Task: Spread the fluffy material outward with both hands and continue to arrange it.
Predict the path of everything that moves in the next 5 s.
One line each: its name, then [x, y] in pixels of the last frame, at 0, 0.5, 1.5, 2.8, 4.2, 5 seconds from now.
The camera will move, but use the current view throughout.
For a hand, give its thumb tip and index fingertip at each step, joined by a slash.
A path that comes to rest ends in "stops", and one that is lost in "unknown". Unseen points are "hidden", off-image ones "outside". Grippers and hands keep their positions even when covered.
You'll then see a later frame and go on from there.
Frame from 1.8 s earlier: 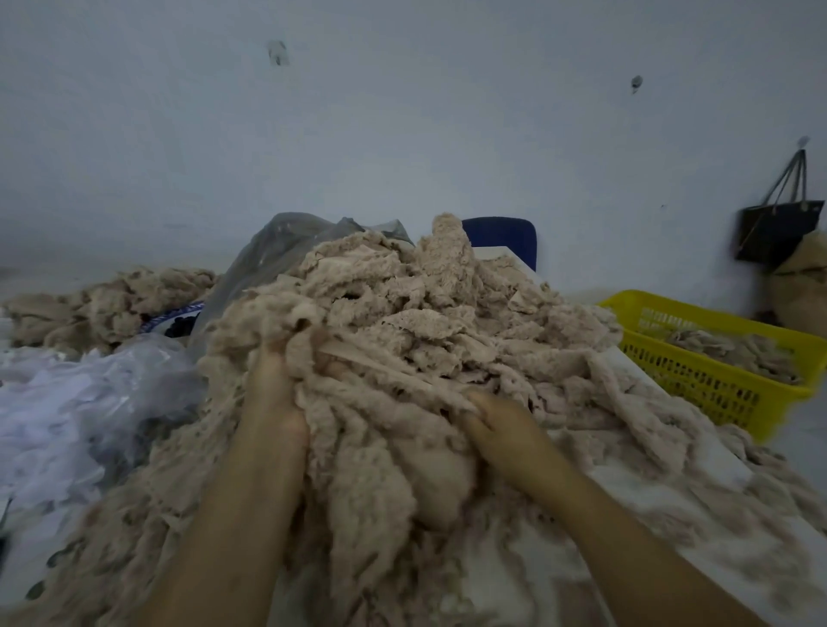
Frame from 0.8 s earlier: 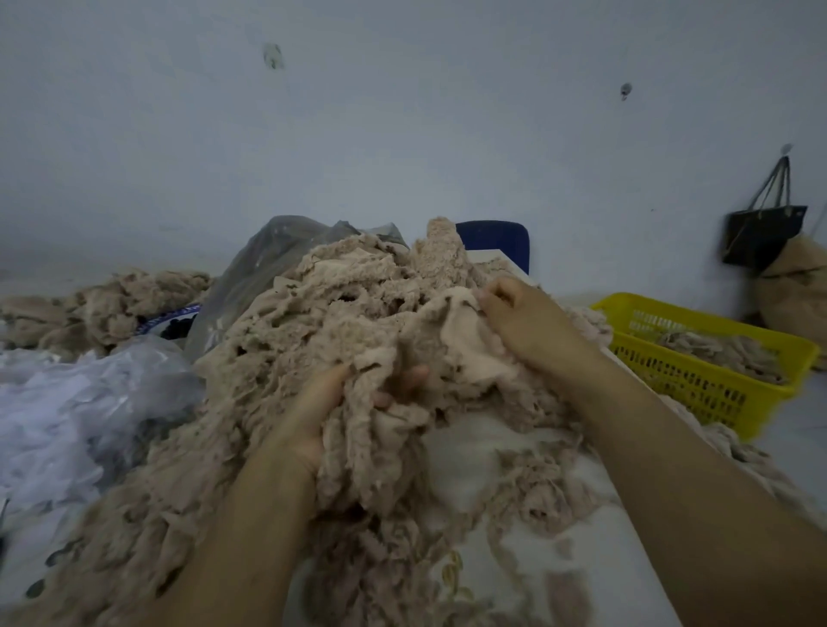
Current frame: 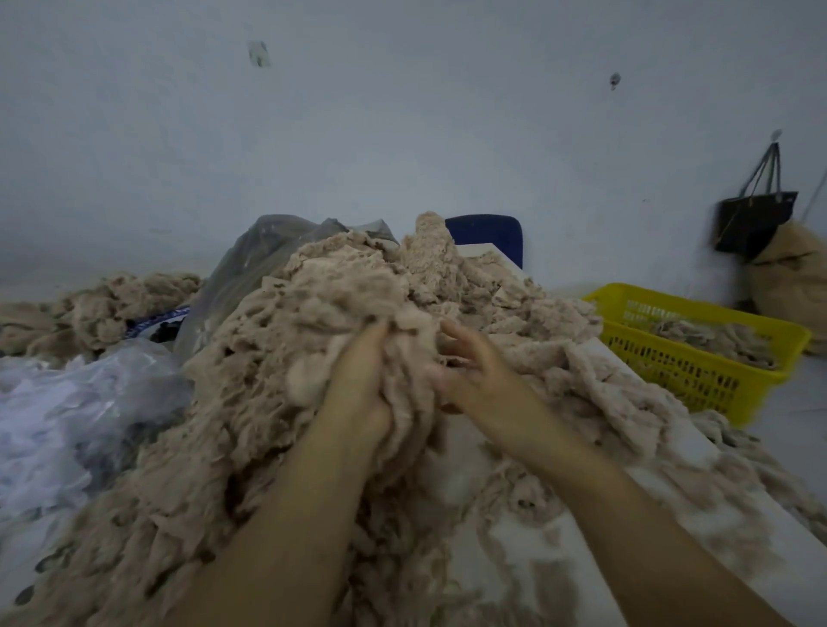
beige fluffy fabric scraps: [375, 343] [484, 362] [425, 364] [410, 364] [381, 360] [395, 387]
left hand: [396, 316]/[423, 324] [473, 297]/[490, 289] [483, 420]/[485, 398] [409, 388]/[404, 377] [304, 282]/[341, 269] [272, 330]/[312, 322]
right hand: [423, 364]/[428, 338] [578, 326]/[565, 340] [495, 381]/[486, 397] [457, 395]/[471, 418] [411, 342]/[405, 343] [493, 348]/[485, 354]

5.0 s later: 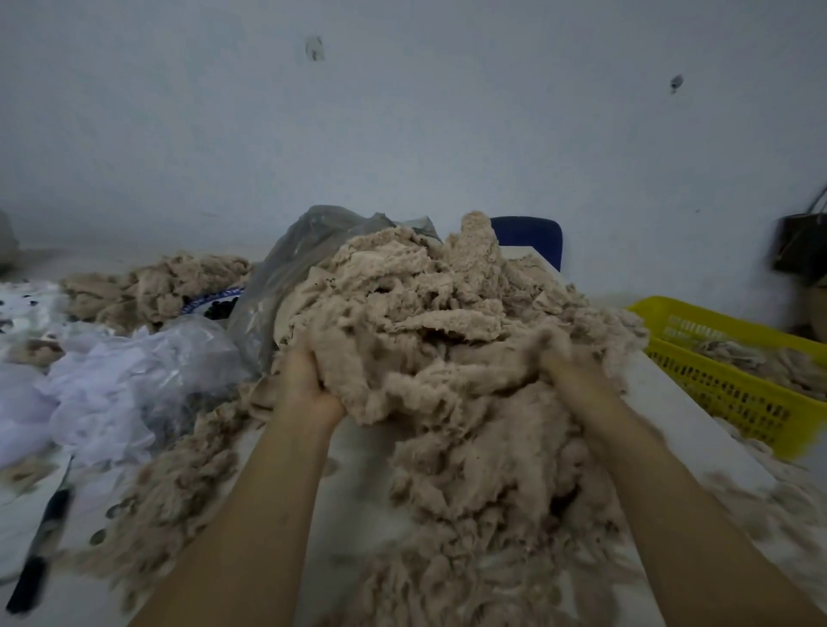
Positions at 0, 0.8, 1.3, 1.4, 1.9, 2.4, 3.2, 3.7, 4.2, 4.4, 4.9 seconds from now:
beige fluffy fabric scraps: [439, 381] [454, 369] [443, 378] [451, 379] [446, 363] [433, 375] [451, 358] [433, 363] [459, 371] [459, 364] [442, 392]
left hand: [327, 315]/[363, 311] [411, 313]/[432, 303] [339, 323]/[344, 311] [356, 329]/[373, 349] [413, 316]/[470, 324] [281, 316]/[269, 319] [457, 315]/[452, 337] [373, 291]/[396, 297] [461, 314]/[464, 354] [492, 369]/[464, 370] [403, 338]/[415, 347]
right hand: [539, 352]/[530, 357] [496, 284]/[466, 294] [478, 322]/[466, 337] [485, 313]/[471, 328] [449, 332]/[419, 364] [543, 330]/[526, 377] [494, 261]/[458, 276] [513, 328]/[527, 368] [475, 295]/[460, 294] [501, 287]/[482, 298] [577, 310]/[570, 337]

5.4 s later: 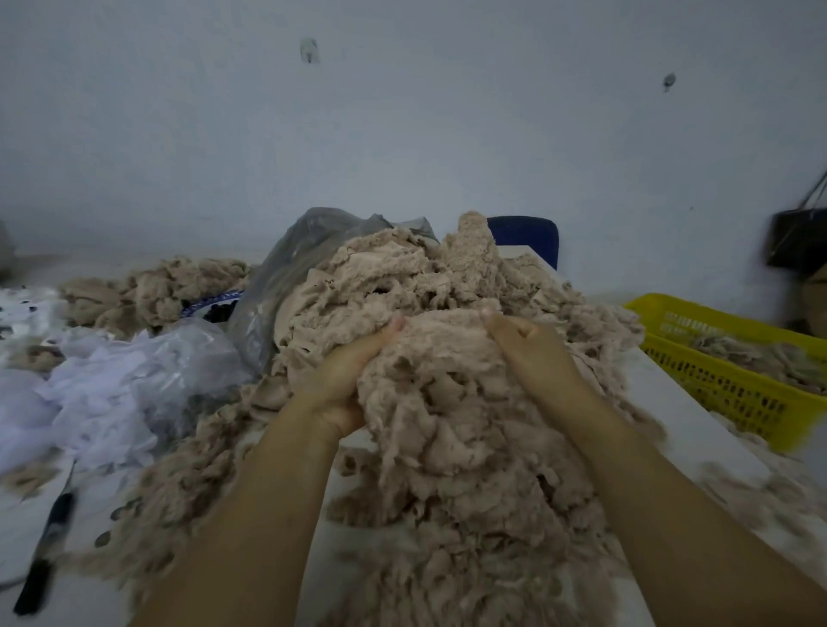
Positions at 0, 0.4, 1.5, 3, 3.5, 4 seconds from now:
beige fluffy fabric scraps: [439, 381] [422, 364] [460, 373] [447, 393] [417, 359] [407, 375]
left hand: [400, 320]/[428, 330] [408, 303]/[440, 315] [454, 299]/[465, 335] [466, 306]/[485, 337] [292, 291]/[304, 293] [312, 284]/[318, 293]
right hand: [486, 305]/[496, 357] [401, 370]/[404, 367] [497, 275]/[475, 266] [443, 340]/[443, 335] [535, 372]/[525, 354] [537, 360]/[528, 366]

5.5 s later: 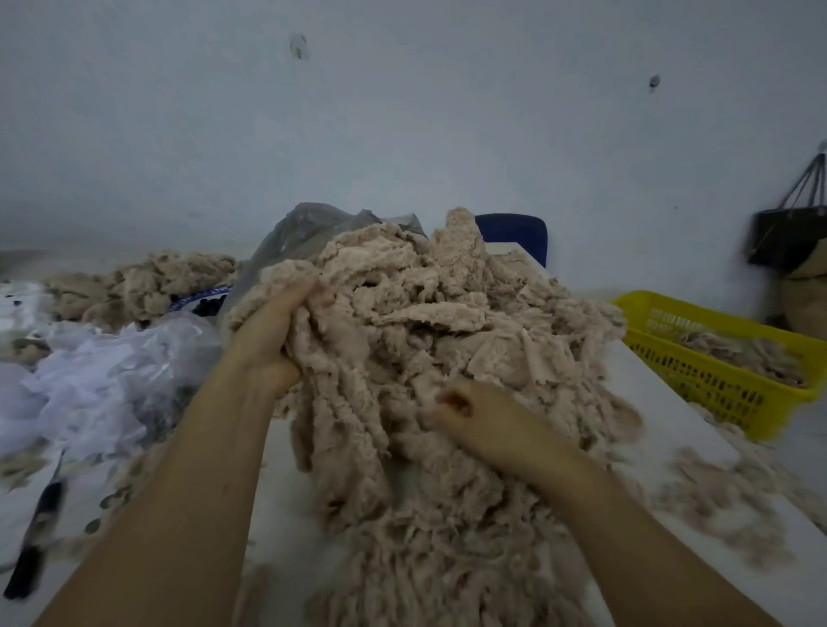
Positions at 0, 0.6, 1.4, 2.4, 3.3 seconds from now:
beige fluffy fabric scraps: [375, 375] [418, 376] [391, 382] [404, 385] [432, 370]
left hand: [321, 277]/[338, 284] [411, 316]/[455, 343] [313, 297]/[317, 314] [404, 331]/[411, 364] [378, 318]/[376, 346]
right hand: [425, 409]/[436, 419] [433, 329]/[429, 341] [504, 386]/[497, 409] [423, 356]/[413, 341] [489, 322]/[483, 357]

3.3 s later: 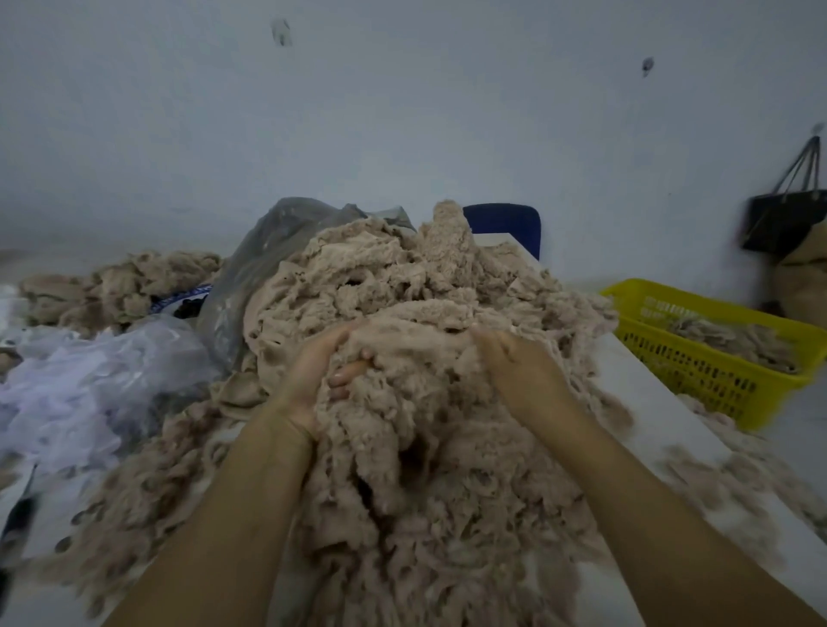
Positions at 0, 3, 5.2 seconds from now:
beige fluffy fabric scraps: [413, 375] [406, 339] [425, 345]
left hand: [356, 321]/[352, 353] [363, 222]/[391, 230] [334, 289]/[326, 292]
right hand: [472, 323]/[468, 359] [439, 296]/[450, 274] [542, 339]/[552, 371]

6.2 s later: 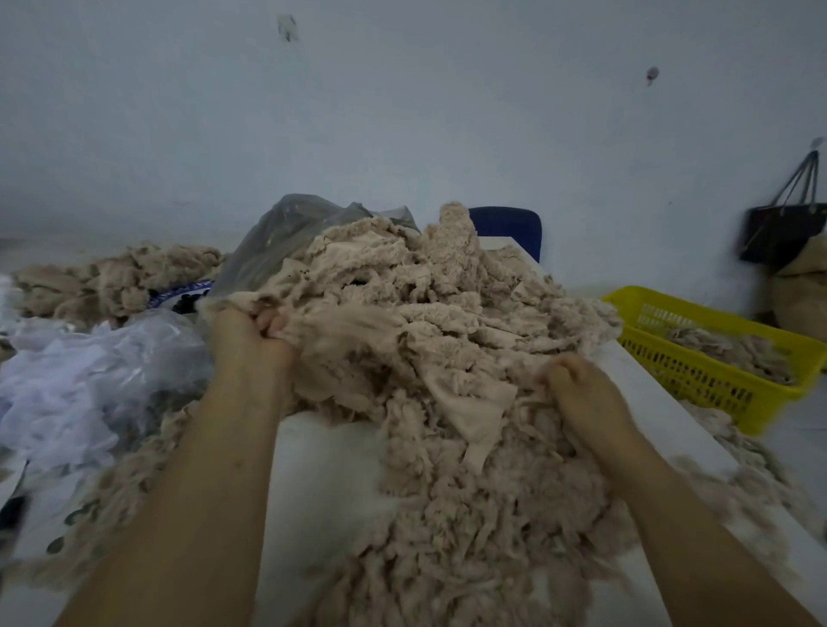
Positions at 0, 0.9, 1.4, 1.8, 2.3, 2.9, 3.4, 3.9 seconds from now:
beige fluffy fabric scraps: [401, 356] [439, 353] [419, 366] [427, 353] [440, 331] [434, 340] [410, 356] [426, 357]
left hand: [263, 299]/[249, 303] [442, 321]/[471, 357] unknown
right hand: [548, 360]/[534, 376] [477, 277]/[477, 258] [560, 342]/[543, 374] [524, 349]/[519, 367] [438, 335]/[431, 348] [448, 328]/[416, 322] [468, 355]/[450, 350] [505, 357]/[501, 354]

